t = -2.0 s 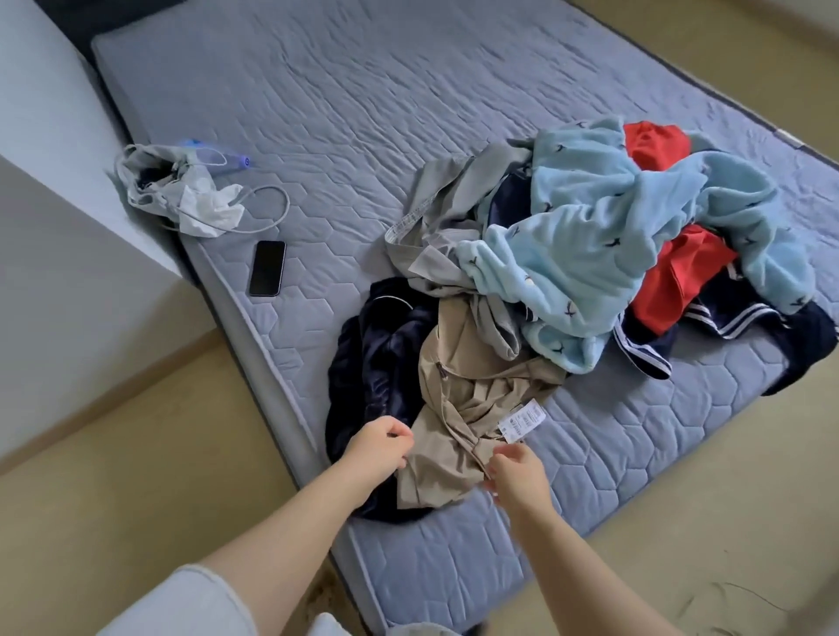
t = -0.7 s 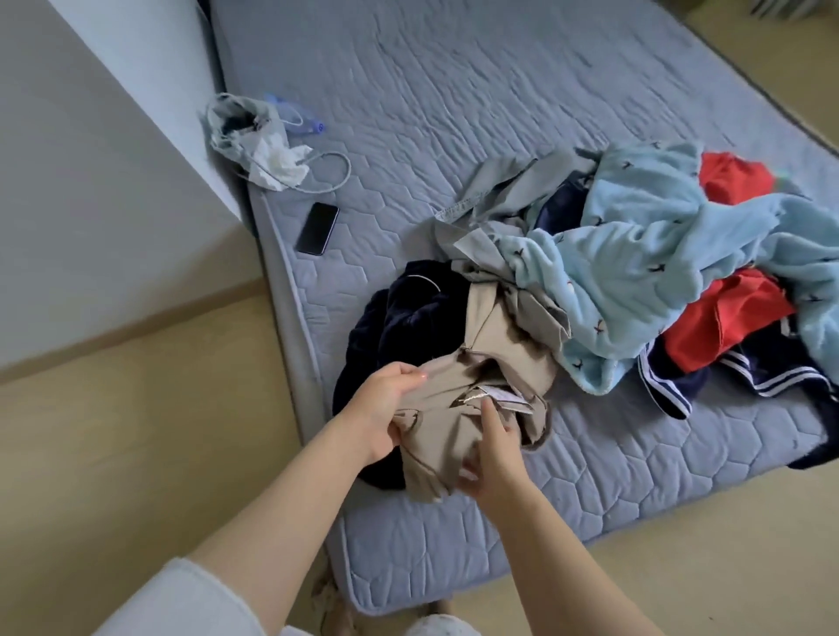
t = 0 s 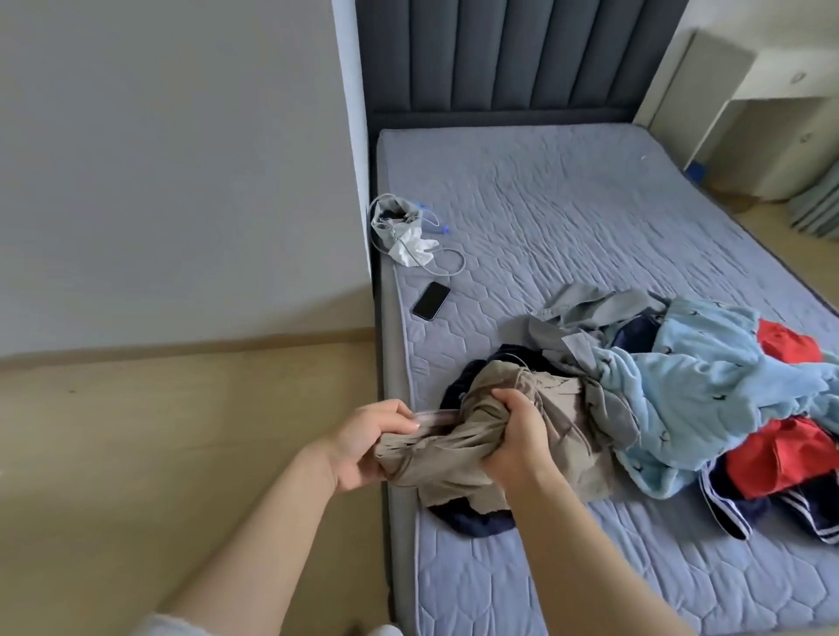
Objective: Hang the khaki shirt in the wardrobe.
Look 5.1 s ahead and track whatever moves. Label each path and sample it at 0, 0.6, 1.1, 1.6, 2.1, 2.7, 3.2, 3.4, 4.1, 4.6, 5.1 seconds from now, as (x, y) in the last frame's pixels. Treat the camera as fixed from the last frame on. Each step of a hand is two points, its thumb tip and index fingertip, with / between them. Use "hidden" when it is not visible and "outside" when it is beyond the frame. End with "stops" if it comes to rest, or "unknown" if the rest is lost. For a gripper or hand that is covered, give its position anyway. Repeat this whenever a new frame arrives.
khaki shirt: (505, 439) (191, 437) outside outside outside outside outside outside outside outside hidden
left hand: (414, 430)/(407, 425) (81, 383)/(65, 384) outside outside outside outside outside unknown
right hand: (481, 392)/(472, 386) (179, 275)/(164, 285) outside outside outside outside outside unknown

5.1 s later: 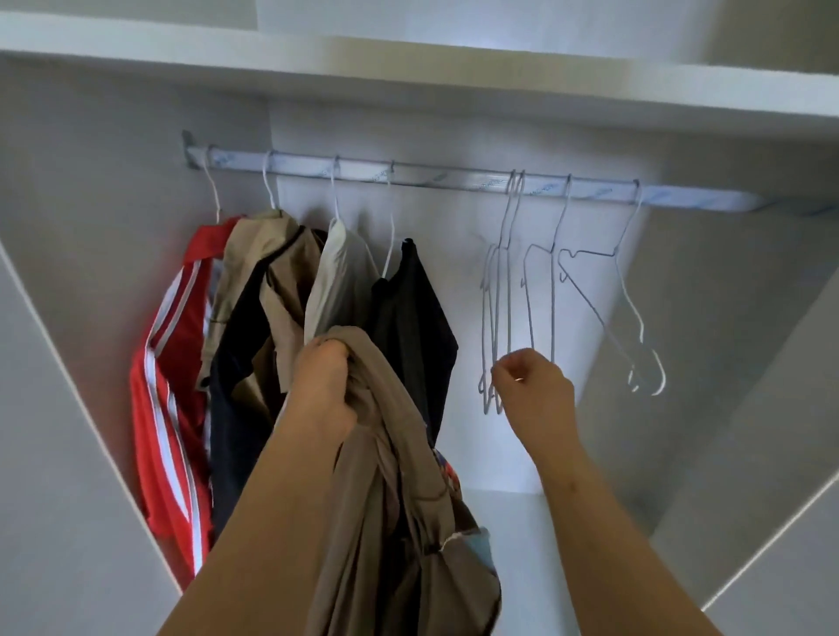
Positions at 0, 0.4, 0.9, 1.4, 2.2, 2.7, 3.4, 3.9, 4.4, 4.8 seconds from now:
khaki shirt: (400, 505) (382, 439) (374, 428) (379, 426) (370, 414) (363, 426) (387, 474) (439, 628) outside outside
white wire hanger: (492, 308) (492, 308) (507, 293) (511, 290) (480, 284) (458, 290) (470, 361) (567, 512) outside outside
left hand: (344, 346)/(354, 327) (334, 302)/(345, 303) (329, 298)/(340, 301) (341, 299)/(348, 300) (330, 292)/(343, 290) (326, 296)/(337, 297) (350, 341)/(365, 339) (386, 441)/(399, 444) (369, 539)/(383, 550) (339, 482)/(344, 491)
right hand: (500, 360)/(492, 363) (478, 349)/(497, 307) (513, 350)/(534, 320) (533, 341)/(558, 314) (504, 296)/(500, 297) (467, 291)/(460, 291) (467, 396)/(484, 416) (536, 535)/(587, 580) (690, 606)/outside (631, 572)/outside

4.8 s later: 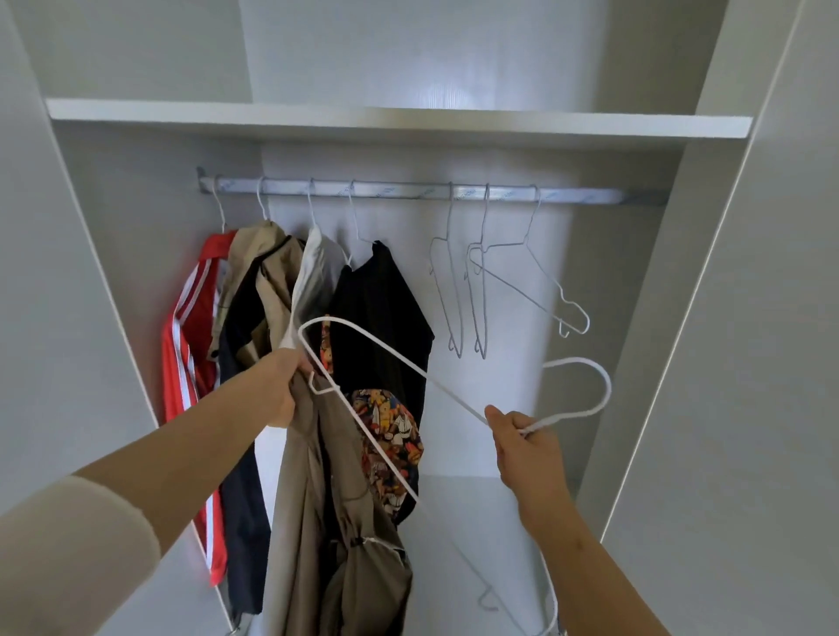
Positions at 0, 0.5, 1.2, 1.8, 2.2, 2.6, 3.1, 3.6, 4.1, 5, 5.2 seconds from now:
khaki shirt: (338, 511) (330, 489) (381, 473) (424, 501) (421, 500) (360, 461) (328, 459) (330, 481) (361, 498) (401, 456) (397, 467)
white wire hanger: (459, 466) (448, 465) (469, 476) (480, 466) (480, 405) (444, 358) (397, 336) (324, 370) (388, 408) (409, 353) (418, 369)
left hand: (309, 378)/(311, 378) (296, 337)/(302, 339) (380, 324)/(387, 323) (452, 425)/(454, 394) (436, 362)/(444, 343) (379, 315)/(389, 287) (323, 299)/(335, 271) (248, 344)/(271, 316) (332, 375)/(340, 357) (341, 326)/(349, 303) (349, 336)/(361, 320)
right hand: (486, 409)/(513, 451) (466, 412)/(495, 445) (483, 429)/(510, 458) (502, 407)/(519, 445) (528, 400)/(547, 395) (475, 471)/(493, 449) (450, 479)/(443, 480) (490, 424)/(485, 414) (448, 374)/(437, 372) (505, 343)/(484, 336) (471, 360)/(459, 352)

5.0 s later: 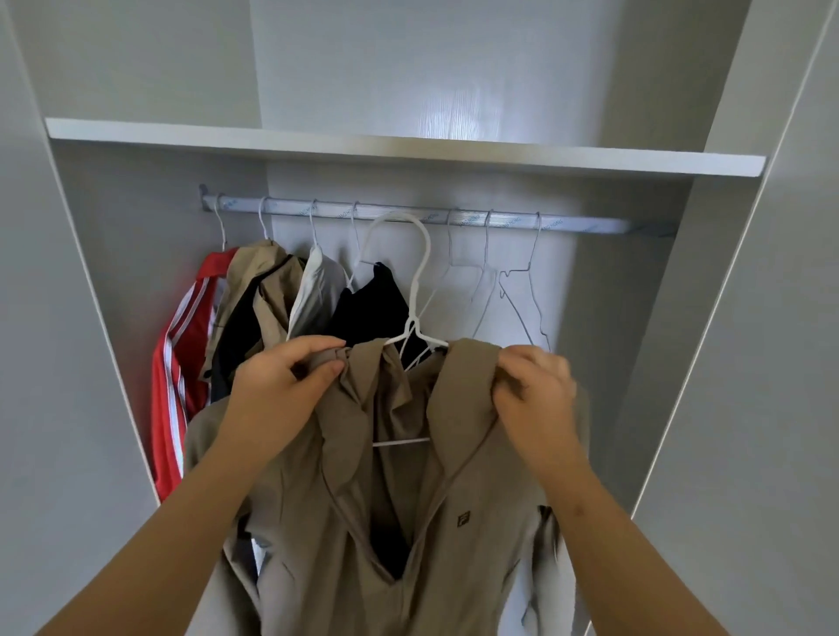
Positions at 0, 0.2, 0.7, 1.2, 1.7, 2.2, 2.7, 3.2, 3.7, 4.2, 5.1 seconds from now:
khaki shirt: (393, 505) (389, 516) (408, 541) (396, 542) (389, 545) (389, 540) (388, 541) (430, 560) (475, 568) (473, 518) (432, 377)
white wire hanger: (406, 391) (415, 408) (422, 435) (407, 464) (410, 463) (416, 446) (415, 432) (464, 495) (479, 501) (464, 443) (396, 272)
left hand: (335, 360)/(345, 336) (344, 372)/(357, 355) (367, 418)/(376, 400) (375, 369)/(383, 385) (391, 407)/(377, 433) (386, 391)/(369, 421) (384, 383)/(372, 411) (388, 394)/(398, 402) (393, 376)/(406, 361) (415, 340)/(428, 337) (346, 301)/(352, 282)
right hand: (508, 382)/(486, 374) (472, 399)/(460, 389) (474, 424)/(443, 403) (463, 448)/(424, 421) (477, 441)/(445, 405) (468, 396)/(476, 395) (445, 381)/(446, 368) (476, 462)/(491, 484) (484, 477)/(499, 485) (464, 434)/(469, 439) (398, 246)/(391, 248)

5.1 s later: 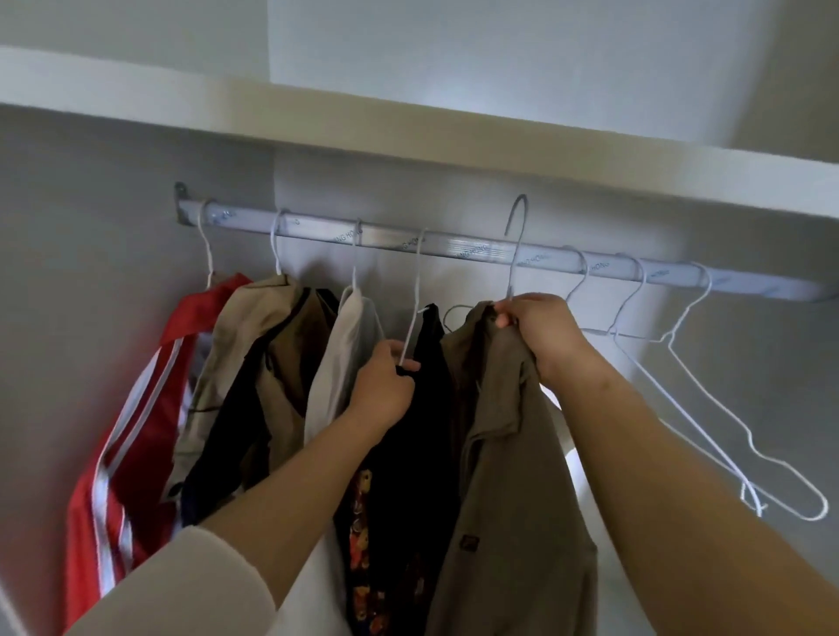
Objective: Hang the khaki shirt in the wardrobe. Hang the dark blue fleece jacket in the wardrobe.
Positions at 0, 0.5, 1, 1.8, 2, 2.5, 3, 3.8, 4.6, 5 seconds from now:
khaki shirt: (511, 485) (475, 480) (473, 500) (465, 541) (465, 541) (465, 541) (465, 541) hidden hidden hidden
white wire hanger: (505, 361) (480, 369) (478, 368) (500, 403) (500, 403) (500, 403) hidden hidden hidden hidden
left hand: (402, 381)/(410, 349) (406, 392)/(414, 355) (401, 386)/(403, 354) outside outside outside unknown
right hand: (498, 309)/(495, 317) (471, 352)/(487, 330) (478, 407)/(473, 367) outside outside outside unknown

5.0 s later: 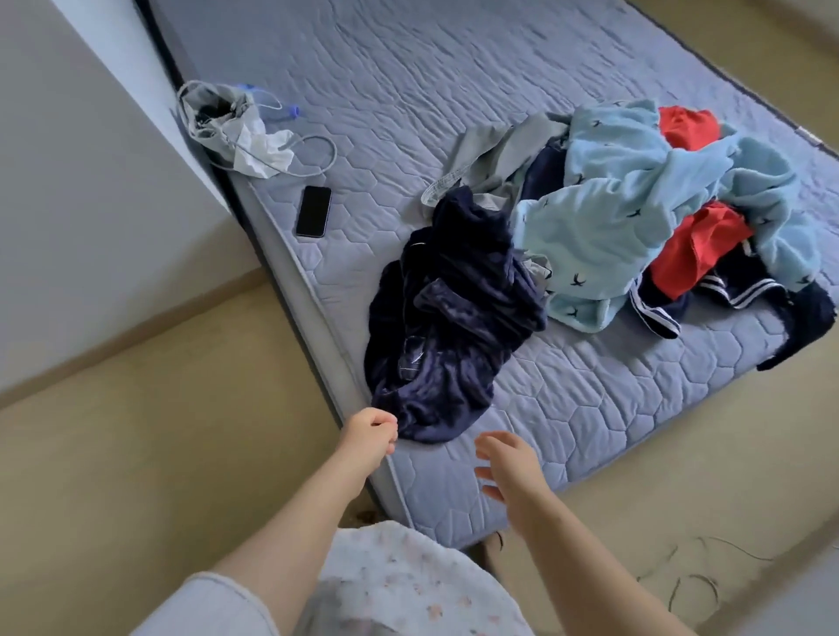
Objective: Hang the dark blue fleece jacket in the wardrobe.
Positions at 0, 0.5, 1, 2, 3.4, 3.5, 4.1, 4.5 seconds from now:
dark blue fleece jacket: (448, 319) (448, 319) (451, 310) (436, 337) (356, 398) (357, 403) (314, 448) outside
left hand: (382, 424)/(398, 420) (411, 397)/(417, 393) (439, 427)/(427, 423) (319, 308)/(361, 287) (202, 314)/(207, 318) (167, 359)/(195, 355) outside unknown
right hand: (478, 438)/(474, 436) (496, 409)/(490, 411) (486, 417)/(482, 417) (363, 388)/(363, 293) (363, 247)/(364, 247) (362, 245)/(357, 237) (271, 300)/(248, 291) outside

